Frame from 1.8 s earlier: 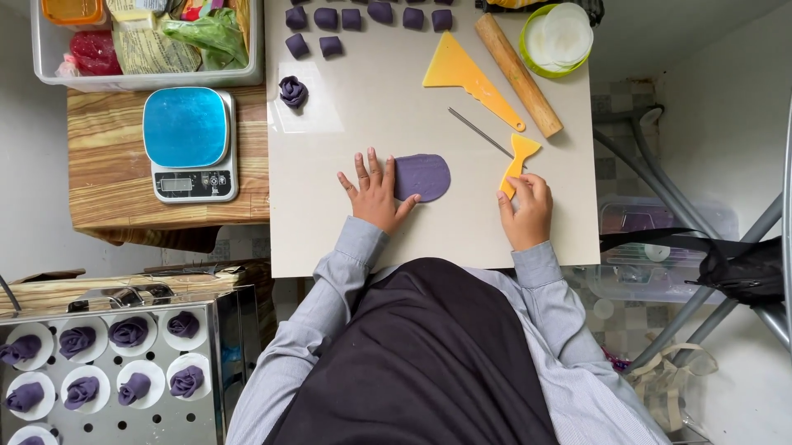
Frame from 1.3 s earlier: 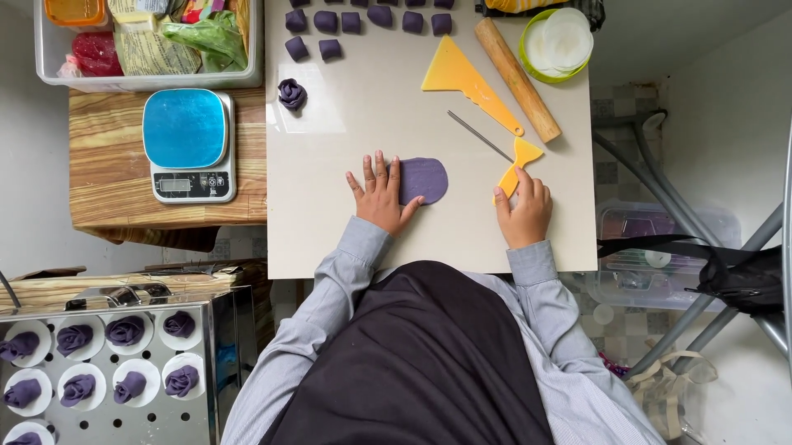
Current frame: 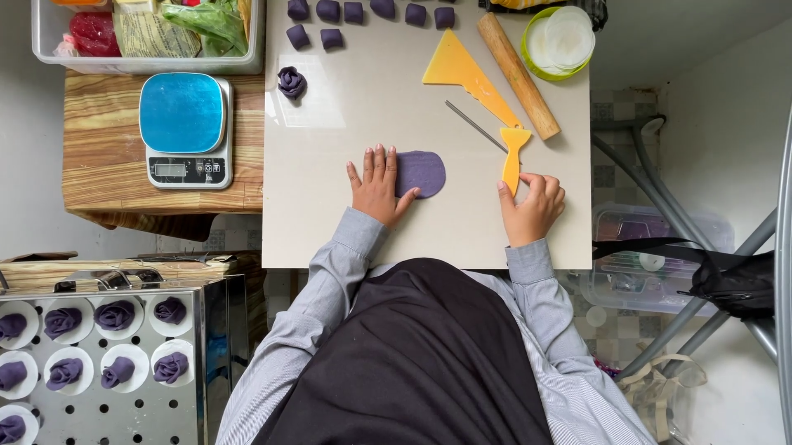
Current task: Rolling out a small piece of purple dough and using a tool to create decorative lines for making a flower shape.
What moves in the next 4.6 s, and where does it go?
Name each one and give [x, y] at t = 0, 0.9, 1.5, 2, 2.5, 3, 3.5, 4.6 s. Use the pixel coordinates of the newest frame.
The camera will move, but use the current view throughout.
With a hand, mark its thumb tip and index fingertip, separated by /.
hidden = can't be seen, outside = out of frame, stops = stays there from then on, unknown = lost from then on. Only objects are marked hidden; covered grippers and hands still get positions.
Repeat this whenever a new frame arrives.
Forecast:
small yellow plastic scraper: [512, 156] [522, 160] [476, 189] [452, 173] [434, 168] [431, 172] [434, 179] [457, 191]
right hand: [501, 185]/[523, 179] [522, 180]/[531, 177] [481, 187]/[488, 178] [446, 174]/[445, 164] [426, 171]/[424, 162] [422, 173]/[422, 167] [423, 180]/[422, 176] [451, 192]/[456, 189]

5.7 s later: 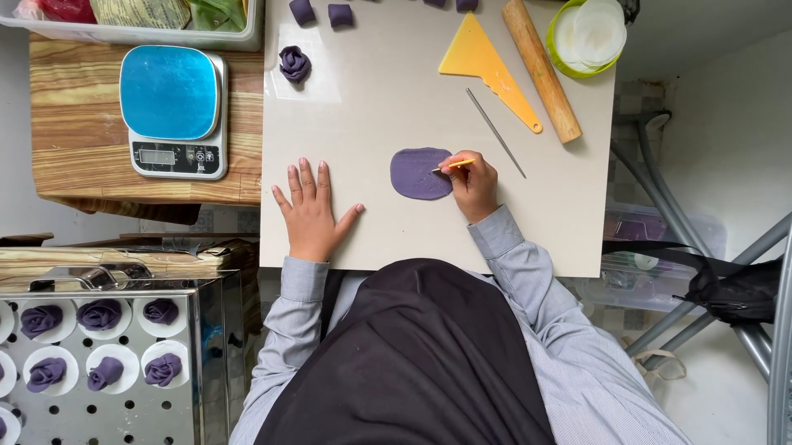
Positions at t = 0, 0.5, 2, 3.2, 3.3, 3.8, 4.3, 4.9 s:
small yellow plastic scraper: [454, 164] [452, 164] [492, 170] [449, 153] [449, 154] [458, 144] [460, 123] [432, 147]
left hand: [362, 206]/[323, 164] [363, 205]/[323, 163] [361, 210]/[322, 170] [315, 133]/[345, 116] stops
right hand: [445, 164]/[452, 162] [442, 164]/[448, 166] [480, 164]/[485, 154] [435, 159]/[446, 148] [436, 159]/[448, 149] [442, 149]/[455, 141] [440, 134]/[444, 113] [420, 160]/[420, 141]

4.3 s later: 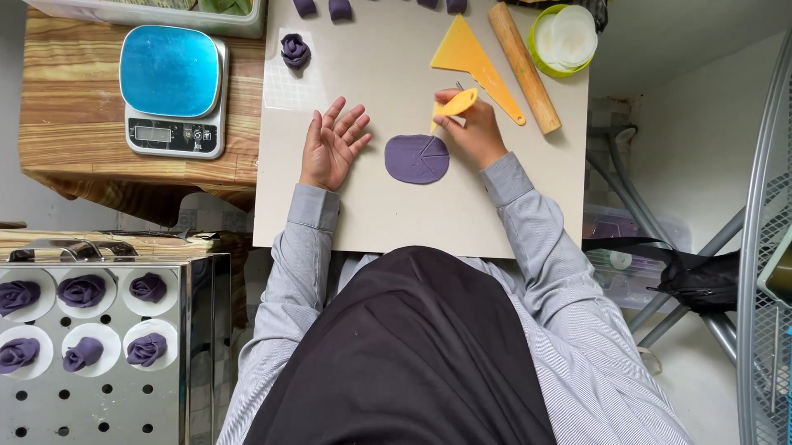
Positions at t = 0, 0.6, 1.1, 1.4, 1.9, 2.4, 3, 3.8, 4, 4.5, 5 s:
small yellow plastic scraper: [453, 106] [427, 127] [429, 127] [429, 126] [430, 125] [429, 128] [427, 129] [422, 107] [421, 102] [410, 164] [377, 159]
left hand: [315, 112]/[343, 100] [313, 111]/[343, 99] [313, 111]/[344, 98] [313, 111]/[344, 99] [314, 111]/[344, 99] [314, 111]/[344, 99] [314, 112]/[344, 99] [315, 112]/[344, 100] [319, 116]/[344, 102] [403, 169]/[399, 134] [396, 153]/[390, 145]
right hand: [434, 117]/[438, 97] [415, 140]/[416, 121] [417, 138]/[417, 118] [418, 136]/[418, 116] [416, 136]/[422, 115] [416, 140]/[422, 118] [415, 140]/[420, 120] [415, 118]/[417, 102] [412, 114]/[416, 96] [395, 165]/[397, 152] [452, 155]/[464, 130]

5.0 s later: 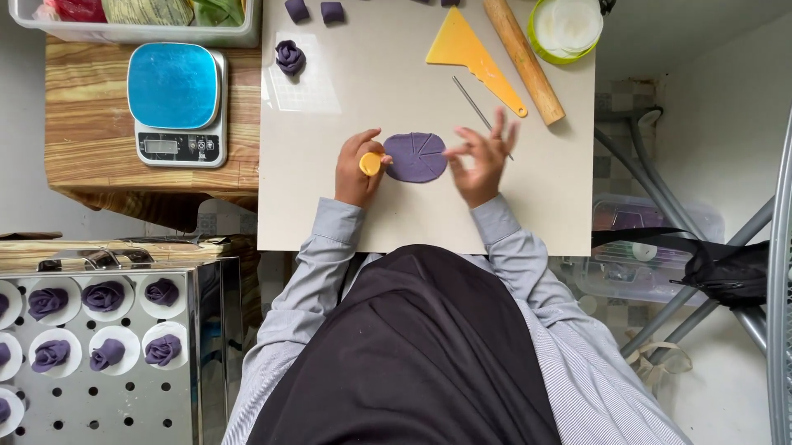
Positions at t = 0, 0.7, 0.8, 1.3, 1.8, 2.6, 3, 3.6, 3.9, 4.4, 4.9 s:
small yellow plastic scraper: [372, 163] [396, 138] [397, 143] [403, 155] [408, 158] [409, 175] [405, 183] [392, 178] [384, 169] [395, 155] [400, 151]
left hand: [391, 156]/[384, 148] [397, 155]/[407, 150] [403, 157]/[410, 149] [413, 167]/[413, 158] [411, 166]/[411, 163] [409, 180]/[408, 174] [406, 186]/[405, 181] [401, 189]/[403, 180] [397, 180]/[396, 168] [396, 162]/[397, 155] [401, 158]/[402, 152]
right hand: [444, 156]/[456, 130] [471, 137]/[484, 122] [470, 138]/[484, 122] [470, 140]/[483, 124] [465, 141]/[476, 126] stops

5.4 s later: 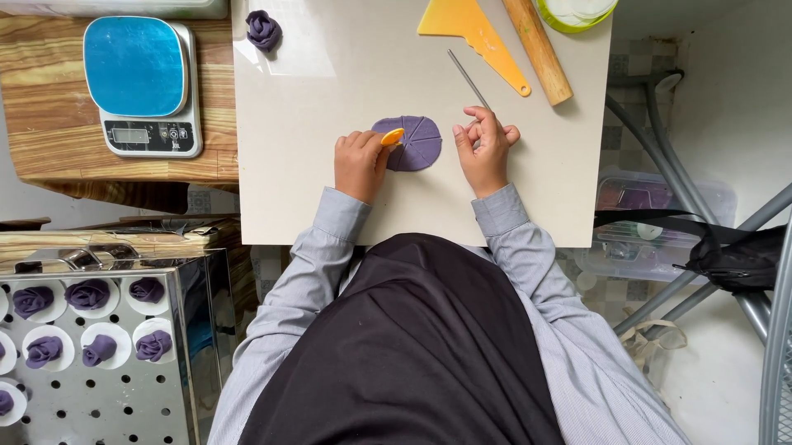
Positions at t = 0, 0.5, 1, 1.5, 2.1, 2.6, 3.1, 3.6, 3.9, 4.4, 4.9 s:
small yellow plastic scraper: [391, 137] [371, 148] [330, 149] [391, 121] [397, 124] [382, 119] [362, 107] [339, 95] [338, 83] [342, 91] [343, 91]
left hand: [392, 143]/[389, 140] [374, 148]/[372, 148] [346, 150]/[347, 150] [395, 131]/[393, 125] [396, 131]/[394, 126] [388, 126]/[383, 123] [370, 117]/[365, 115] [347, 113]/[317, 78] [341, 115]/[329, 84] [342, 118]/[341, 98] [352, 117]/[355, 101]
right hand: [456, 126]/[464, 113] [453, 127]/[461, 115] [456, 128]/[463, 117] [457, 130]/[466, 118] [454, 130]/[462, 118] [451, 128]/[460, 116] [450, 129]/[458, 118] [448, 128]/[455, 118] [446, 130]/[452, 120] [408, 117]/[408, 111] [400, 118]/[409, 119]

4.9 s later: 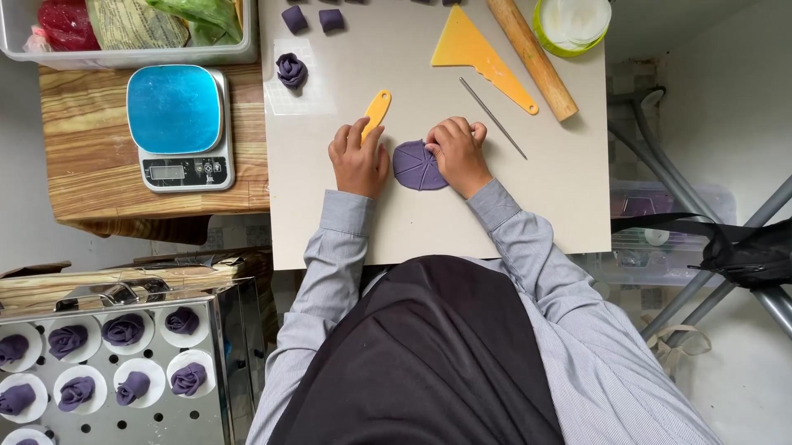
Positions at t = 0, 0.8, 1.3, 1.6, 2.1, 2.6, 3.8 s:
left hand: [378, 146]/[381, 131] [423, 156]/[420, 147] [424, 156]/[419, 154] [420, 158]/[421, 153] [418, 167]/[416, 165] [421, 167]/[417, 169] [426, 165]/[422, 159]

